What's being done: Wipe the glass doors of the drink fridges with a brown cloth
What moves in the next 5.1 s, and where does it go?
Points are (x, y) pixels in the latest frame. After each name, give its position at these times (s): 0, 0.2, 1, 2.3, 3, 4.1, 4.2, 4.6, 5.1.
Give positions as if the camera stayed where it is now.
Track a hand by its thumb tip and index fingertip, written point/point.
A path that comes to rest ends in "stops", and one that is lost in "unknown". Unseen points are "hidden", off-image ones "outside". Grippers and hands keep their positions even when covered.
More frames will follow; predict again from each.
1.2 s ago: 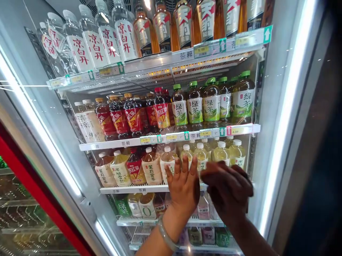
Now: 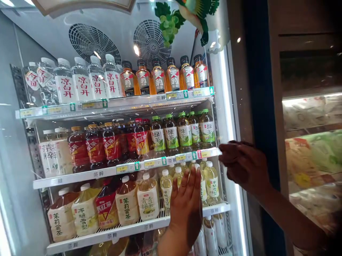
brown cloth: (233, 154) (228, 174) (231, 116) (196, 125) (193, 127) (115, 133) (116, 113) (86, 130) (70, 135)
left hand: (191, 192)/(198, 172) (202, 184)/(207, 165) (203, 146)/(204, 125) (181, 139)/(182, 117) (154, 141)/(152, 118) (105, 146)/(95, 122) (99, 144)/(84, 119) (79, 146)/(68, 121) (59, 156)/(55, 132)
right hand: (228, 165)/(228, 158) (224, 178)/(218, 171) (225, 125)/(227, 120) (191, 129)/(190, 125) (184, 131)/(189, 123) (110, 136)/(111, 127) (113, 121)/(113, 112) (81, 136)/(84, 127) (66, 141)/(68, 131)

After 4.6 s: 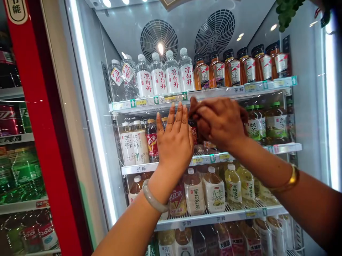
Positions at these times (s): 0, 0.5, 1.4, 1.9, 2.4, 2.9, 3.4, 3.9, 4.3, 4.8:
brown cloth: (202, 115) (189, 119) (158, 130) (138, 129) (129, 122) (122, 104) (132, 83) (176, 74) (172, 73) (139, 58)
left hand: (191, 130)/(192, 106) (176, 139)/(177, 117) (150, 144)/(151, 123) (130, 148)/(129, 127) (117, 151)/(115, 130) (103, 139)/(99, 120) (111, 115)/(107, 96) (135, 112)/(131, 90) (124, 99)/(118, 77) (103, 76)/(100, 52)
right hand: (200, 121)/(196, 113) (185, 125)/(184, 116) (156, 134)/(154, 126) (137, 135)/(135, 128) (120, 131)/(120, 123) (99, 117)/(96, 110) (103, 90)/(103, 86) (154, 76)/(153, 69) (156, 79)/(156, 74) (127, 62)/(131, 60)

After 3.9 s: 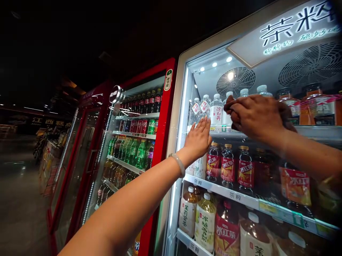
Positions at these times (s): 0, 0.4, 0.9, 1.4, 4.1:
brown cloth: (251, 112) (247, 111) (220, 100) hidden (305, 75)
left hand: (208, 135)/(208, 120) (203, 125)/(202, 111) (193, 110)/(195, 97) (192, 110)/(194, 98) (235, 103)/(245, 85)
right hand: (230, 113)/(229, 108) (231, 114)/(230, 110) (211, 103)/(212, 101) unknown

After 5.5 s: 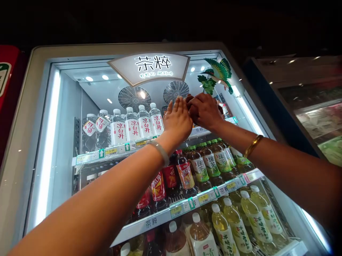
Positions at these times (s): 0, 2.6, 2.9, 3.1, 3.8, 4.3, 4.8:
brown cloth: (194, 107) (215, 142) (159, 140) (133, 164) (34, 136) (12, 181) outside
left hand: (188, 115)/(183, 100) (188, 137)/(189, 121) (142, 144)/(143, 126) (100, 163)/(103, 141) (8, 156)/(17, 133) outside/(20, 205) outside
right hand: (190, 111)/(188, 104) (198, 143)/(197, 131) (152, 147)/(151, 140) (105, 184)/(101, 180) (14, 140)/(32, 131) (2, 196)/(18, 179) outside

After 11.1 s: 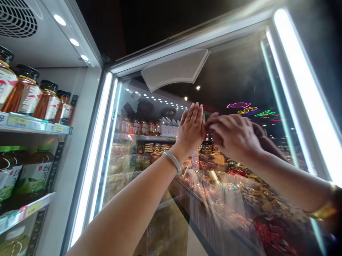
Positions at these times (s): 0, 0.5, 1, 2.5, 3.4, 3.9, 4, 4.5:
brown cloth: (238, 129) (216, 132) (191, 111) (162, 128) (141, 165) (136, 173) (132, 157) (122, 165)
glass fridge door with silver frame and bird decal: (192, 178) (190, 184) (184, 187) (150, 190) stops
left hand: (203, 122)/(202, 106) (185, 128)/(186, 112) (176, 131)/(177, 115) (149, 135)/(148, 122) (131, 167)/(124, 153) (126, 182)/(123, 167) (127, 182)/(122, 167) (114, 200)/(108, 185)
right hand: (216, 129)/(213, 125) (194, 130)/(192, 126) (186, 112)/(177, 105) (157, 134)/(156, 131) (136, 168)/(131, 166) (129, 180)/(124, 177) (124, 165)/(123, 159) (112, 174)/(111, 168)

